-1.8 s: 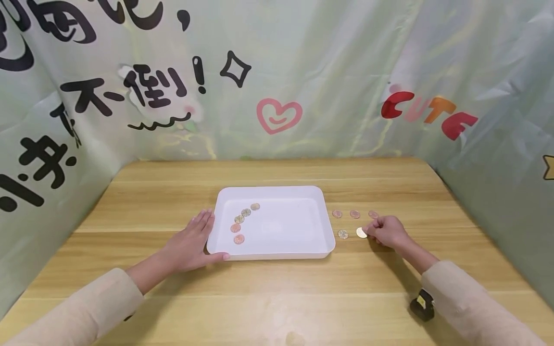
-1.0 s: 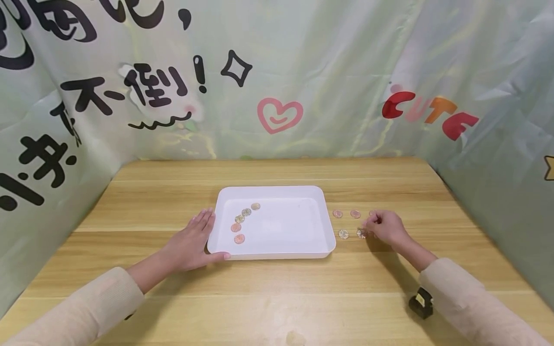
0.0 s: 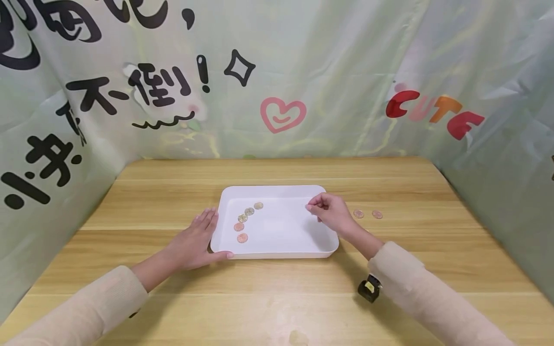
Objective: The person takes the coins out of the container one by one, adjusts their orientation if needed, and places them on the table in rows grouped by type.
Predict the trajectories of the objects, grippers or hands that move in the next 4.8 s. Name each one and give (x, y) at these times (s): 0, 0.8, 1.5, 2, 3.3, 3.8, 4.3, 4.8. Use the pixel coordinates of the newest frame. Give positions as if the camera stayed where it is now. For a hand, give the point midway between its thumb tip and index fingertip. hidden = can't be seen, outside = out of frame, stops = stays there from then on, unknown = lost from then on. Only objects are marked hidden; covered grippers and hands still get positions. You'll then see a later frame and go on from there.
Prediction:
silver coin: (249, 211) (249, 211) (249, 211) (249, 211) (263, 220) (273, 220) (292, 212) (323, 210)
right hand: (313, 208) (272, 205) (257, 204) (253, 210) (269, 219) (280, 219) (301, 213) (332, 211)

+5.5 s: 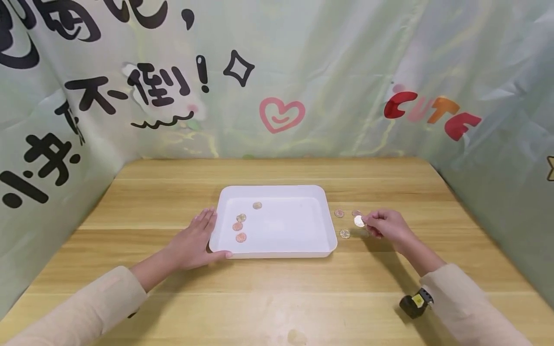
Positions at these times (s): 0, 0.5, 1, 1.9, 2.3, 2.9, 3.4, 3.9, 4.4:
silver coin: (359, 221) (379, 231) stops
right hand: (369, 224) (389, 234) (392, 236) (393, 230) (376, 212) (337, 206) (300, 206) (258, 227) (245, 239)

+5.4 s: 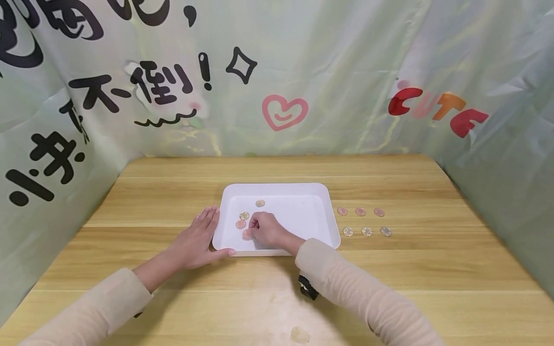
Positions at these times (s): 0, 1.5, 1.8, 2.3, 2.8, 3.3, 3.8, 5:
copper coin: (248, 235) (307, 210) (326, 209) (355, 209) (392, 203) (400, 209) (398, 211) hidden
right hand: (253, 234) (315, 211) (335, 211) (365, 210) (401, 205) (408, 210) (406, 214) (392, 198)

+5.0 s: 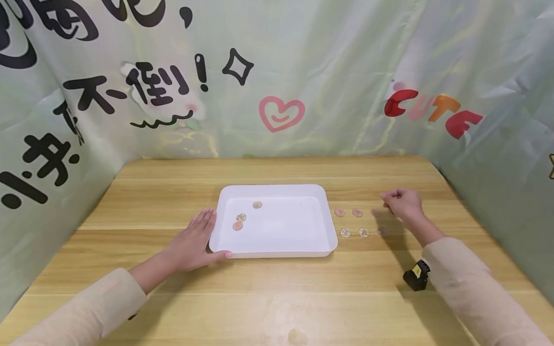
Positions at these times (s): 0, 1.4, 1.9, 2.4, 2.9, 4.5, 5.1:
copper coin: (237, 226) (237, 226) (237, 226) (237, 226) (237, 227) (279, 212) (323, 204)
right hand: (389, 198) (286, 208) (252, 220) (240, 227) (239, 227) (287, 211) (331, 205)

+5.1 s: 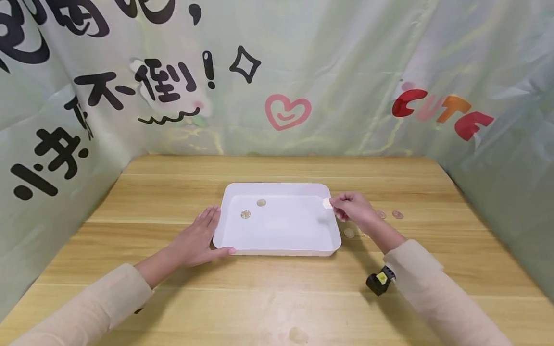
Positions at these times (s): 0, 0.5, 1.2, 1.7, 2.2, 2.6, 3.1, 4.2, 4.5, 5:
copper coin: (328, 204) (361, 205) (402, 210) (409, 213) (417, 217) stops
right hand: (336, 205) (369, 207) (409, 210) unknown

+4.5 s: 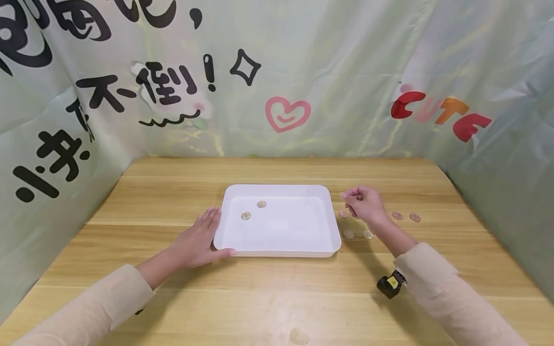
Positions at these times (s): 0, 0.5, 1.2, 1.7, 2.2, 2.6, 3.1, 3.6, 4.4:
right hand: (349, 198) (326, 199) (290, 204) (261, 209) (247, 214) (247, 216) (249, 218) (250, 221) (262, 218)

